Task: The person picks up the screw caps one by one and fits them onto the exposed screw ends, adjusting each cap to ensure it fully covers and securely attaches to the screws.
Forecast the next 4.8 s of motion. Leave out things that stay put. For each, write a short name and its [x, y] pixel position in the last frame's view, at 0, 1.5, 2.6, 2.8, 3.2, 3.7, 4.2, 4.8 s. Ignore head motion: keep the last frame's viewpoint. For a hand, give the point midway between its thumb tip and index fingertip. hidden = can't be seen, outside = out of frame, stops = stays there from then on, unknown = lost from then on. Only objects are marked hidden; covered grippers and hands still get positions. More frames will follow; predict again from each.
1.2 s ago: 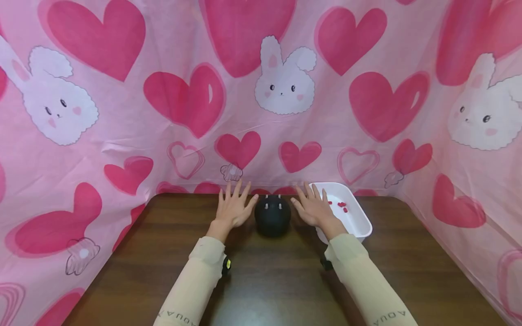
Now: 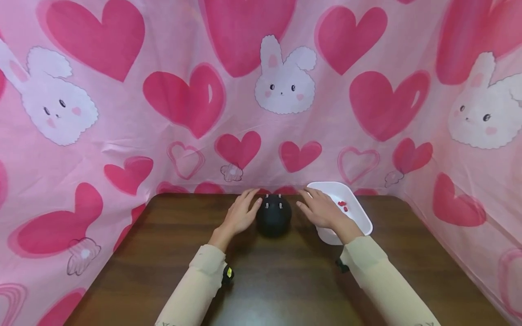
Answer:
left hand: [261, 196] [269, 203] stops
right hand: [299, 199] [315, 195] [324, 190] [326, 191] [330, 194] [332, 199] unknown

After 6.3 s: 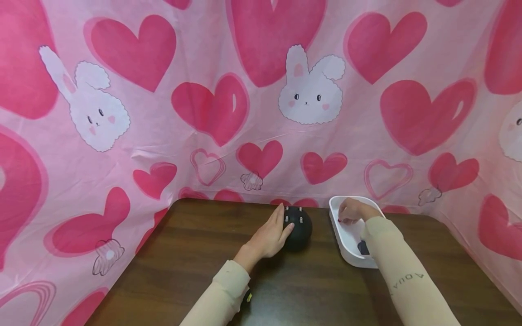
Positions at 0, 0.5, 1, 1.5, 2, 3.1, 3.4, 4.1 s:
small red screw cap: [340, 221] [339, 220] [340, 213] [342, 212] [340, 210] [333, 205] [331, 205] [323, 206]
right hand: [344, 222] [339, 220] [340, 212] [341, 210] [341, 209] [332, 205] [329, 206] [322, 208]

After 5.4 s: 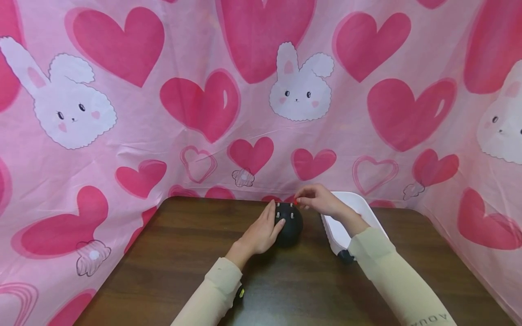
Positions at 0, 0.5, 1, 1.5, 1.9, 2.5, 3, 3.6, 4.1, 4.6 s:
small red screw cap: [295, 199] [292, 198] [290, 197] [287, 197] [285, 198] [282, 199] [281, 200] stops
right hand: [295, 202] [292, 200] [289, 197] [285, 197] [284, 199] [282, 199] [281, 199] stops

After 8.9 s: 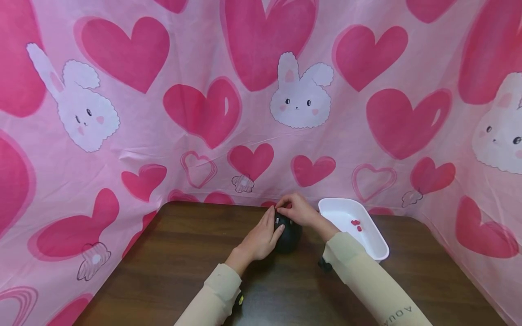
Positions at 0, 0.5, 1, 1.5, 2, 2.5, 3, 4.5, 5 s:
right hand: [276, 210] [275, 210] [275, 210] [275, 210] [279, 211] [283, 210] [287, 209] [307, 210] [313, 213]

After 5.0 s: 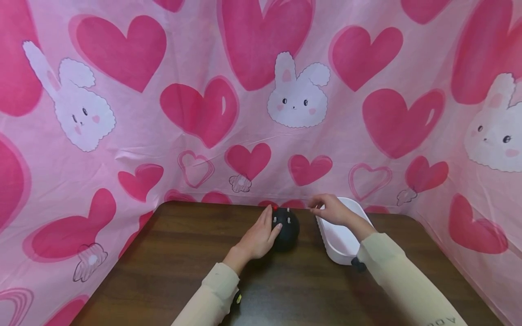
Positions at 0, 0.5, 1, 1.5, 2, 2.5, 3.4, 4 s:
right hand: [310, 212] [315, 213] [321, 216] [327, 217] [332, 216] [339, 219] [346, 223] [349, 225]

